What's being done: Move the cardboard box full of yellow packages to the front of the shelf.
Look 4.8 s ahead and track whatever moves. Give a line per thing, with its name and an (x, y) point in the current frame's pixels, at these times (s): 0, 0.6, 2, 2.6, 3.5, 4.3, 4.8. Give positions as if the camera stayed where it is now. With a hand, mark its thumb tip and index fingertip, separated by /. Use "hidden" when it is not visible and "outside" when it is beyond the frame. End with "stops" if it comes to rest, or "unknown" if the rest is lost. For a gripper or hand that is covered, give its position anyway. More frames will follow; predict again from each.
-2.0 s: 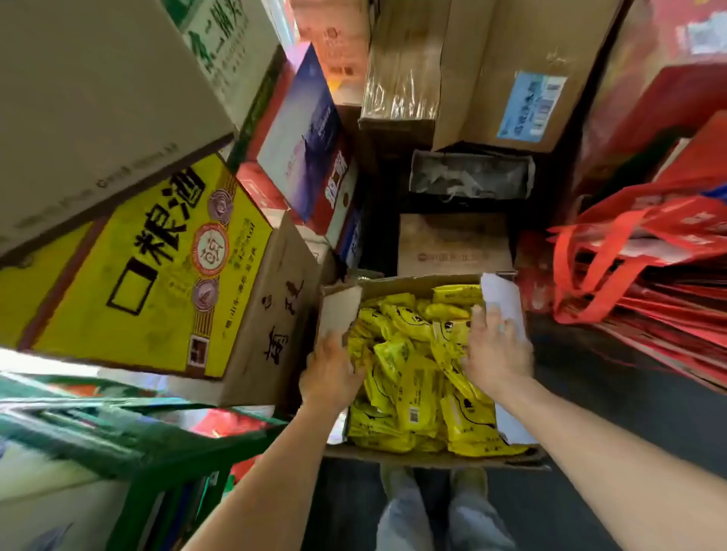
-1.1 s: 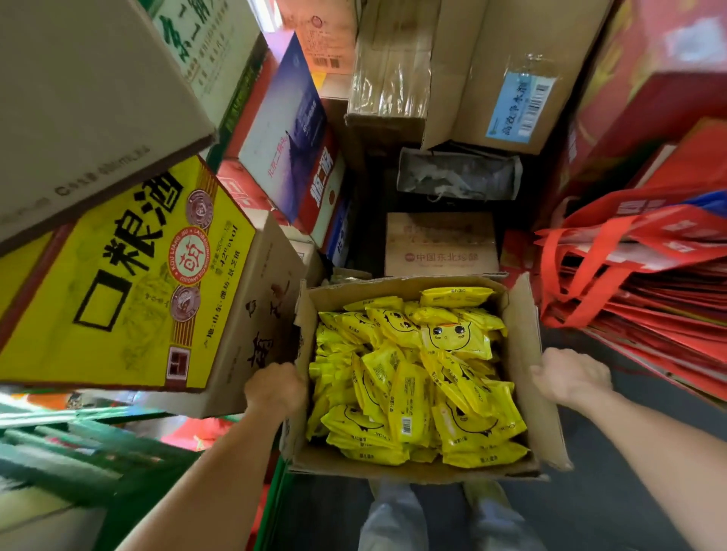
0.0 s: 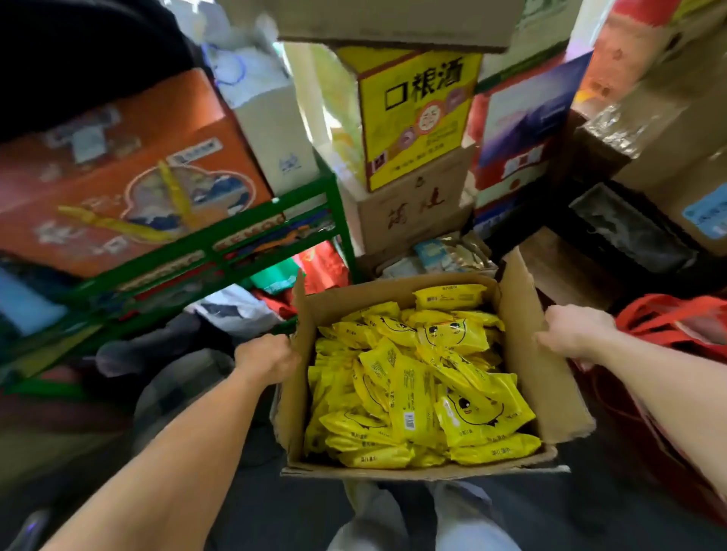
open cardboard box of yellow packages: (418, 375) (365, 442) outside outside hidden hidden hidden
left hand: (295, 346)/(286, 349) (193, 528)/(175, 527) outside unknown
right hand: (532, 326)/(547, 323) (427, 312)/(433, 298) outside outside unknown

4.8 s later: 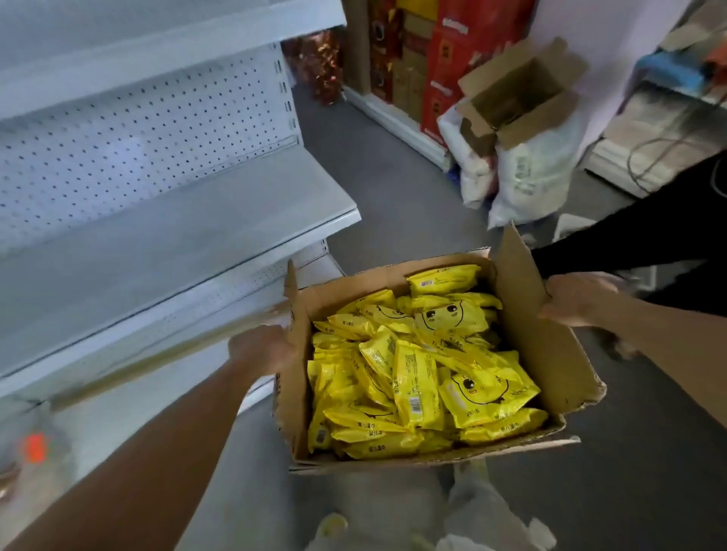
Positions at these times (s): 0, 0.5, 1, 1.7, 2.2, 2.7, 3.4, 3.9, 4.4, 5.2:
open cardboard box of yellow packages: (423, 364) (473, 305) (481, 309) (446, 342) (435, 347) (435, 342) (425, 328) (428, 324) (431, 328) (410, 325)
yellow duck-print package: (416, 386) (416, 386) (416, 386) (416, 386) (416, 386) (416, 386) (416, 386) (416, 386) (416, 386) (453, 326)
left hand: (290, 345)/(283, 347) (347, 340)/(338, 364) (362, 371)/(353, 381) (339, 391)/(329, 411) (318, 388)/(296, 353) (374, 304)/(367, 284) (370, 281)/(369, 288) (349, 301)/(343, 305) (347, 310)/(340, 309) (379, 303)/(381, 301)
right hand: (539, 306)/(554, 305) (517, 246)/(519, 247) (532, 248)/(535, 248) (467, 309)/(462, 300) (453, 384)/(455, 368) (506, 378)/(530, 386) (507, 368)/(516, 367) (501, 327)/(506, 325) (507, 327)/(509, 327) (449, 323)/(447, 298)

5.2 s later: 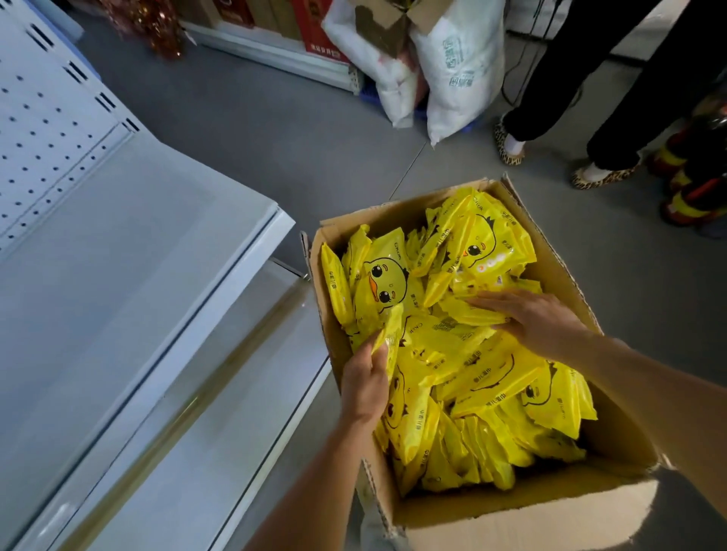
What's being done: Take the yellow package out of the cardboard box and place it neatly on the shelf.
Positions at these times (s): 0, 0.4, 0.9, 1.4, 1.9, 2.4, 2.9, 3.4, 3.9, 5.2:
yellow duck-print package: (477, 308) (422, 330) outside hidden hidden hidden hidden hidden hidden hidden
yellow duck-print package: (390, 335) (348, 345) (74, 534) hidden hidden hidden hidden hidden hidden hidden
left hand: (381, 340)/(378, 329) (322, 313)/(337, 311) outside/(73, 531) unknown
right hand: (490, 325)/(471, 288) (422, 300)/(431, 273) outside unknown

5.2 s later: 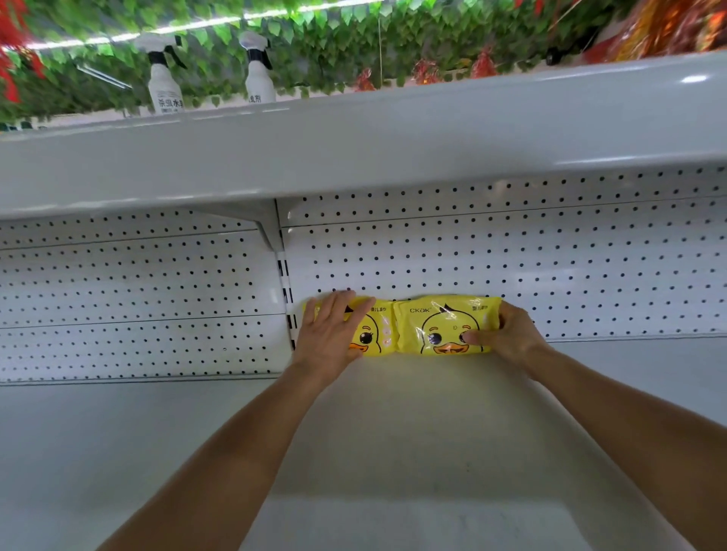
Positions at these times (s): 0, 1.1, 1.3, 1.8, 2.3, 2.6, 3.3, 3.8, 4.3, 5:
left hand: (359, 356)/(368, 298) (413, 332)/(407, 291) (527, 351)/(516, 294) outside unknown
right hand: (465, 342)/(473, 319) (534, 353)/(537, 327) (663, 381)/(658, 333) unknown

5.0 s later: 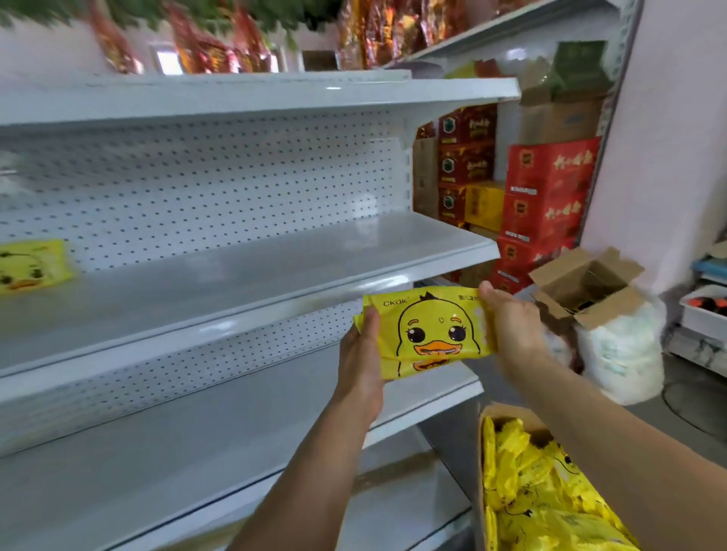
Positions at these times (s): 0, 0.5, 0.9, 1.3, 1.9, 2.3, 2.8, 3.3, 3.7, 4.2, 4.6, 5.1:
yellow duck-print package: (429, 324) (196, 263) (134, 262) (113, 258) (117, 251) stops
yellow duck-print package: (418, 364) (196, 299) (26, 280) outside (10, 271) (105, 251) (200, 236) (206, 238) (199, 234) stops
yellow duck-print package: hidden hidden hidden hidden hidden hidden hidden hidden hidden hidden (543, 469) (593, 515)
left hand: (373, 303)/(375, 314) (134, 246)/(147, 256) outside outside outside (42, 229)/(58, 244) (128, 262)/(125, 223) (131, 261)/(127, 222) (142, 239)/(134, 218) (266, 254)/(267, 238) (472, 346)/(475, 331) (573, 529)/(566, 505)
right hand: (479, 285)/(471, 296) (212, 250)/(223, 256) (147, 266)/(157, 252) (127, 263)/(142, 254) (121, 251)/(141, 241) (112, 253)/(113, 249) (215, 242)/(214, 233) (212, 242)/(224, 234) (228, 235)/(244, 222) (332, 264)/(338, 247) (522, 346)/(519, 343) (644, 531)/(624, 523)

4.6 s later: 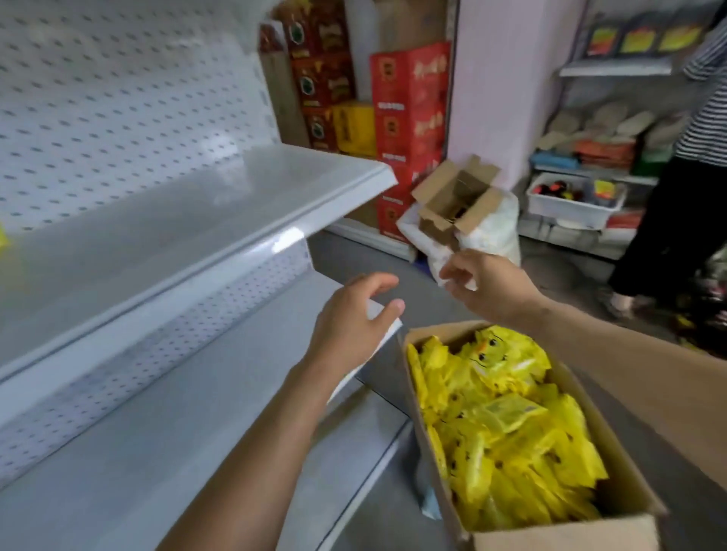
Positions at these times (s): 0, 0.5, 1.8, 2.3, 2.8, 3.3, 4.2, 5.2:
yellow duck-print package: (505, 415) (517, 403) (406, 299) (293, 250) (105, 246) outside (68, 189) (69, 183)
yellow duck-print package: hidden hidden (389, 338) (292, 308) (139, 314) outside outside (179, 161)
left hand: (400, 301)/(398, 280) (506, 422)/(495, 403) (367, 311)/(373, 302) (233, 262)/(251, 262) outside/(16, 267) outside outside (92, 198)/(60, 145)
right hand: (449, 282)/(445, 278) (556, 400)/(540, 399) (401, 281)/(391, 303) (320, 214)/(317, 204) (186, 188)/(186, 204) (2, 261)/(6, 253) (93, 199)/(105, 182) (202, 164)/(196, 154)

